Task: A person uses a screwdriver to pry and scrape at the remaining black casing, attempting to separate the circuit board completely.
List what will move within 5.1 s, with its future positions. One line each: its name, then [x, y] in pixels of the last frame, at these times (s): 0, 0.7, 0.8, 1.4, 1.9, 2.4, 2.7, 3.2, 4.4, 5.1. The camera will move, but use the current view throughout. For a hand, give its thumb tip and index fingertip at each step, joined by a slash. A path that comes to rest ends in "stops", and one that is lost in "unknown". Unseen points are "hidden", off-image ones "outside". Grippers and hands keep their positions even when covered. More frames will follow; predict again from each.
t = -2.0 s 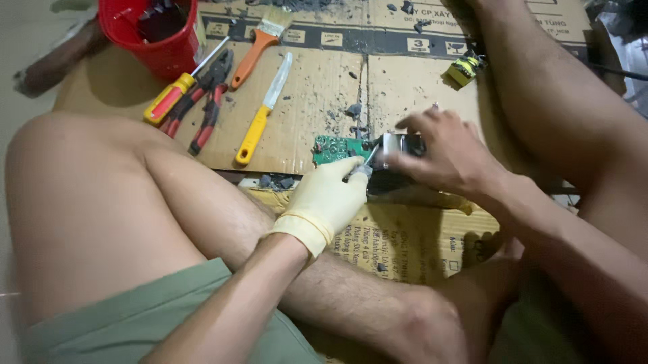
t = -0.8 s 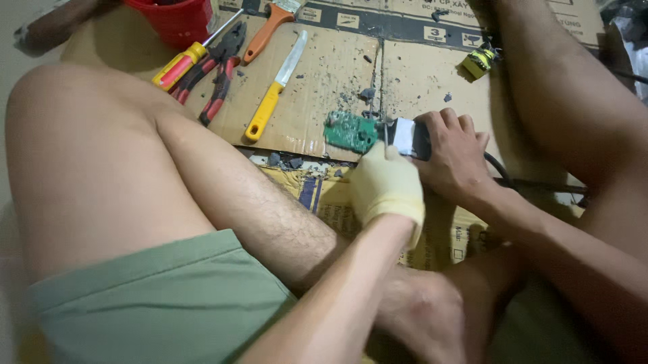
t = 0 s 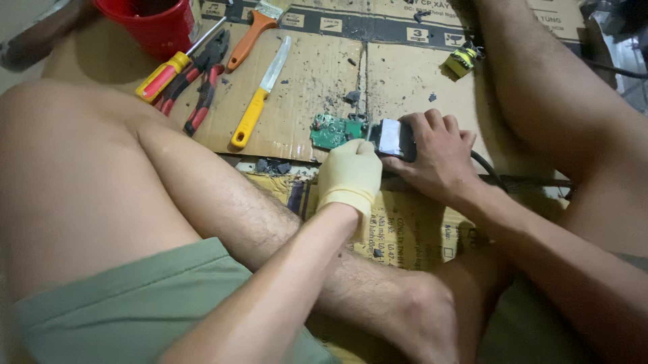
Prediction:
small screwdriver with orange handle: [367, 139] [346, 138] [345, 137] [355, 154] [358, 163] [362, 150] [359, 151] [358, 147] hidden [370, 147]
left hand: [369, 150]/[373, 150] [346, 152]/[350, 156] [342, 150]/[349, 156] [347, 166]/[360, 173] [355, 166]/[356, 173] [348, 160]/[358, 161] [341, 165]/[352, 171] [331, 107]/[336, 115] [342, 112]/[333, 110] [359, 172]/[346, 162]
right hand: [386, 164]/[404, 127] [368, 123]/[369, 116] [363, 105]/[362, 103] [370, 54]/[374, 59] [386, 167]/[406, 123] [379, 158]/[413, 126] [387, 168]/[411, 128] [383, 170]/[408, 128] [385, 168]/[411, 129] [389, 163]/[412, 127]

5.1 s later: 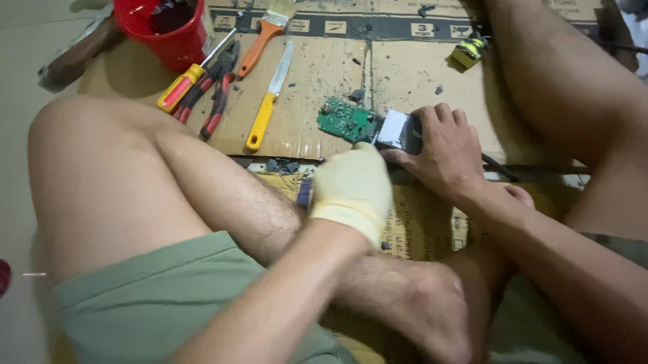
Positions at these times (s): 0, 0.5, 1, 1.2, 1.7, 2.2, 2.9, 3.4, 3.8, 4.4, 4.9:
black power adapter with green circuit board: [387, 128] [355, 136] [339, 139] [339, 139] [339, 139] [354, 135] [358, 135] [384, 135] [384, 135] [384, 135] [384, 129]
small screwdriver with orange handle: [373, 143] [340, 134] [340, 132] [334, 122] [336, 118] [339, 124] [341, 127] [289, 105] [306, 108] [348, 141] [363, 144]
left hand: [363, 166]/[351, 158] [335, 146]/[340, 143] [334, 143]/[342, 146] [332, 140]/[339, 142] [336, 142]/[344, 147] [336, 141]/[344, 149] [336, 141]/[342, 157] [288, 111]/[299, 120] [312, 120]/[315, 125] [353, 147]/[352, 151] [357, 149]/[363, 154]
right hand: [394, 158]/[415, 120] [375, 159]/[380, 140] [369, 141]/[362, 137] [373, 110]/[373, 102] [372, 133]/[376, 122] [388, 153]/[377, 144] [391, 150]/[372, 146] [387, 48]/[404, 33] [352, 142]/[357, 130] [387, 70]/[404, 59] [391, 158]/[406, 116]

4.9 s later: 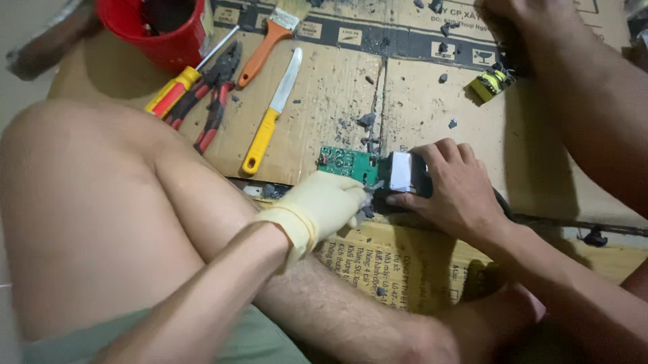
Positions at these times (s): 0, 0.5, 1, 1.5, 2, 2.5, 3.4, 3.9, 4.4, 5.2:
black power adapter with green circuit board: [391, 170] [390, 171] [390, 170] [381, 167] [393, 176] [395, 158] [404, 161] [400, 170] [399, 181] [397, 176]
small screwdriver with orange handle: [369, 190] [370, 186] [365, 182] [360, 179] [355, 175] [359, 193] [369, 199] [387, 192] [382, 204] [377, 198]
left hand: [362, 199]/[366, 197] [362, 192]/[374, 197] [412, 217]/[413, 221] [451, 189]/[444, 195] [345, 182]/[345, 187] [355, 201]/[348, 208] [372, 209]/[359, 210] [378, 214]/[385, 192] [378, 219]/[381, 206] [379, 232]/[397, 205]
right hand: [395, 202]/[415, 157] [396, 208]/[412, 158] [426, 190]/[412, 157] [425, 190]/[414, 161] [396, 206]/[416, 158] [413, 174]/[423, 151] [430, 151]/[448, 167] [423, 164]/[445, 176] [478, 140]/[477, 155] [417, 216]/[437, 178]

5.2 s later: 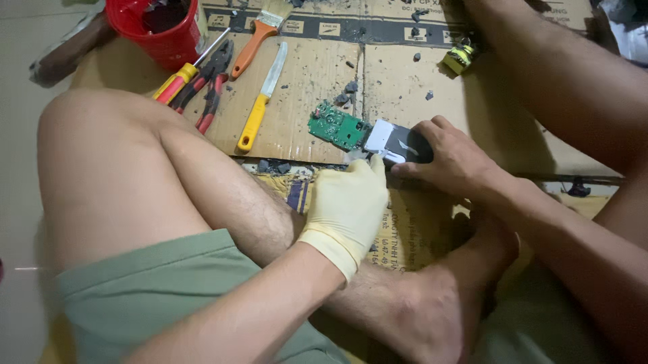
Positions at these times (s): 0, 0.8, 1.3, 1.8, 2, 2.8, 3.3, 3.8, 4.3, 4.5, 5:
small screwdriver with orange handle: [358, 157] [370, 156] [375, 161] [379, 165] hidden hidden hidden [400, 158] [391, 150] [389, 151] [384, 153]
left hand: [363, 188]/[378, 162] [377, 189]/[384, 169] [380, 179]/[382, 178] [380, 176]/[380, 180] [379, 174]/[370, 183] [378, 177]/[376, 182] [386, 178]/[387, 186] [402, 154]/[404, 158] [369, 171]/[370, 157] [367, 167]/[369, 159] [373, 164]/[369, 173]
right hand: [398, 173]/[415, 139] [397, 173]/[417, 141] [394, 171]/[418, 141] [394, 175]/[415, 141] [397, 175]/[416, 142] [399, 173]/[417, 140] [401, 172]/[417, 140] [408, 174]/[417, 138] [397, 168]/[419, 139] [394, 162]/[405, 125] [396, 151]/[396, 132]

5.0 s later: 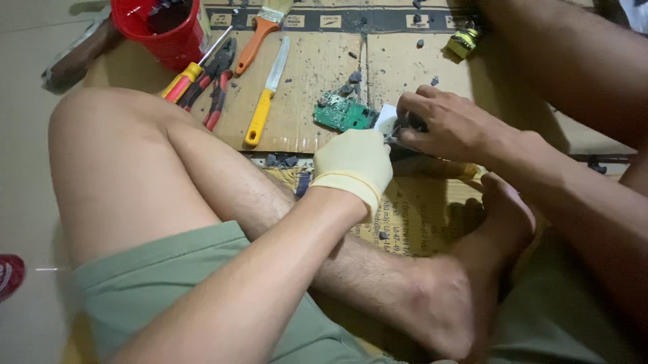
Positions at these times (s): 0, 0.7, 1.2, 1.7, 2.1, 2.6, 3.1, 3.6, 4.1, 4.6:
small screwdriver with orange handle: [390, 140] hidden hidden hidden [400, 131] [396, 133] [391, 136] [386, 139] [380, 142] [375, 144]
left hand: [379, 151]/[376, 161] [382, 151]/[374, 159] [381, 147]/[377, 162] [382, 145]/[386, 148] [384, 153]/[383, 145] [383, 153]/[378, 152] [377, 148]/[383, 147] [383, 139]/[395, 141] [395, 123]/[381, 146] [373, 148]/[376, 148]
right hand: [402, 138]/[402, 118] [405, 120]/[406, 112] [427, 126]/[440, 115] [413, 158]/[433, 131] [403, 156]/[429, 128] [400, 137]/[416, 117] [404, 126]/[408, 115] [407, 125]/[408, 113] [406, 152]/[400, 147] [407, 158]/[431, 112]

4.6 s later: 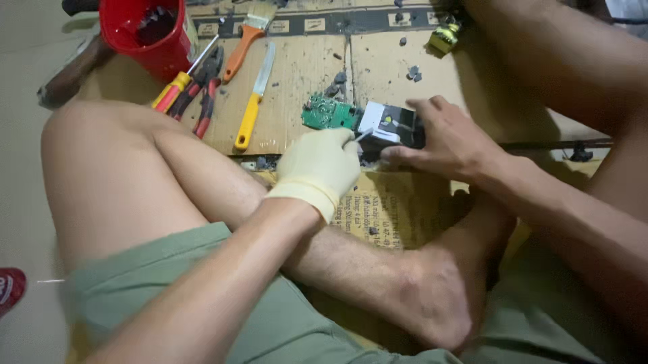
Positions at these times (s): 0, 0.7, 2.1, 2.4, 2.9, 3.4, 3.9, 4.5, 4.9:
black power adapter with green circuit board: [371, 119] [373, 115] [379, 108] [376, 106] [373, 107] [371, 116] stops
small screwdriver with orange handle: [356, 140] [372, 129] hidden hidden hidden hidden [372, 121] stops
left hand: [354, 143]/[358, 143] [371, 138]/[366, 146] [381, 125]/[374, 135] [376, 129]/[366, 137] [363, 138]/[376, 141] [368, 133]/[369, 147] [377, 134]/[367, 144] [367, 134]/[364, 142] [370, 130]/[371, 134]
right hand: [390, 152]/[412, 105] [391, 148]/[407, 118] [386, 132]/[398, 114] [386, 114]/[394, 108] [387, 114]/[396, 111] [381, 116]/[394, 113] [385, 118]/[393, 116] [424, 61]/[438, 63] [387, 134]/[409, 110]

